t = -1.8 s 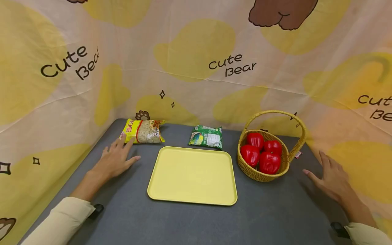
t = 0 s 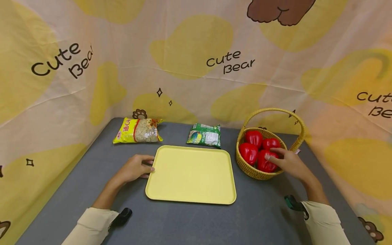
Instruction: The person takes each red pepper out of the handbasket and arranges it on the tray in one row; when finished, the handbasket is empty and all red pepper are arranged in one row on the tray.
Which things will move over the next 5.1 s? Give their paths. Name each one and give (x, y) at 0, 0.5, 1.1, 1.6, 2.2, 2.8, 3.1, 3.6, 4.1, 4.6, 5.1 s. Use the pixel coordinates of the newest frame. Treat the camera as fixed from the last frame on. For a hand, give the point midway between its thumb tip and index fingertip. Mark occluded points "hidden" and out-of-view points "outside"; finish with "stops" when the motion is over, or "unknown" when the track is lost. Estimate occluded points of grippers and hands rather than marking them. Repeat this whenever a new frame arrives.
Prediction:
red bell pepper: (267, 161) (267, 162) (267, 161) (270, 158) (252, 152) (217, 156) (202, 156) (183, 154) (172, 151) (166, 150) (165, 150)
right hand: (266, 153) (265, 156) (266, 155) (270, 150) (250, 149) (214, 154) (198, 155) (180, 154) (169, 150) (162, 149) (162, 150)

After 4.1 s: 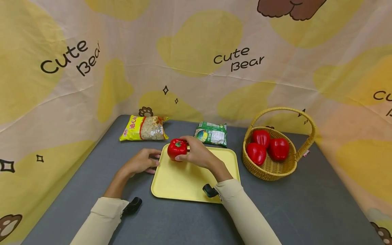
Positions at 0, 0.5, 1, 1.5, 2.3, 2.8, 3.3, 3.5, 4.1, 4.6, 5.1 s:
right hand: (175, 149) (168, 147) (167, 148) (169, 146) (204, 145) (236, 142) (255, 137) (259, 136) (260, 141) (257, 144) (256, 148)

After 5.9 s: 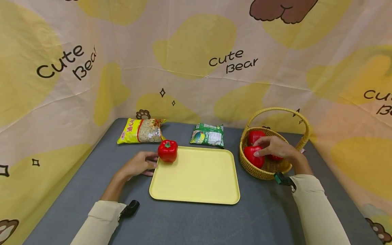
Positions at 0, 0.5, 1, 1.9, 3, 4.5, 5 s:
red bell pepper: (254, 156) (255, 156) (260, 153) (238, 148) (196, 153) (187, 152) (187, 152)
right hand: (252, 151) (254, 151) (259, 148) (237, 146) (195, 150) (186, 151) (186, 152)

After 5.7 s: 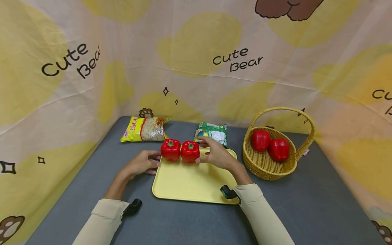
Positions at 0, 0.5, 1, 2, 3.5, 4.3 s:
right hand: (194, 149) (215, 149) (245, 142) (260, 128) (261, 136) (261, 133)

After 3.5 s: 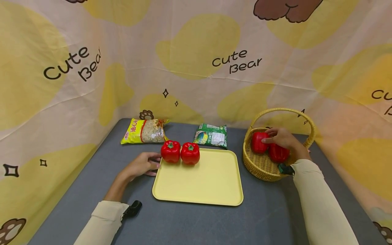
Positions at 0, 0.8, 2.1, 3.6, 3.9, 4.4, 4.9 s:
red bell pepper: (260, 142) (262, 139) (258, 145) (214, 152) (211, 153) stops
right hand: (261, 137) (261, 134) (258, 142) (214, 150) (211, 152) stops

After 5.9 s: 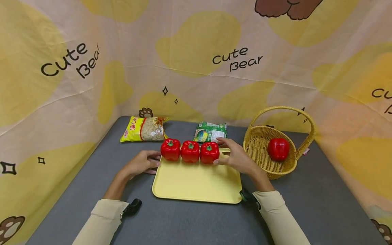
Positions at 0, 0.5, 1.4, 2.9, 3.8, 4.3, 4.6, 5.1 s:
red bell pepper: (278, 149) (278, 149) (278, 149) (274, 152) (271, 150) (269, 146) (269, 144) (259, 142)
right hand: (212, 150) (225, 148) (266, 136) (262, 134) (265, 141) (267, 141) (269, 140) (260, 142)

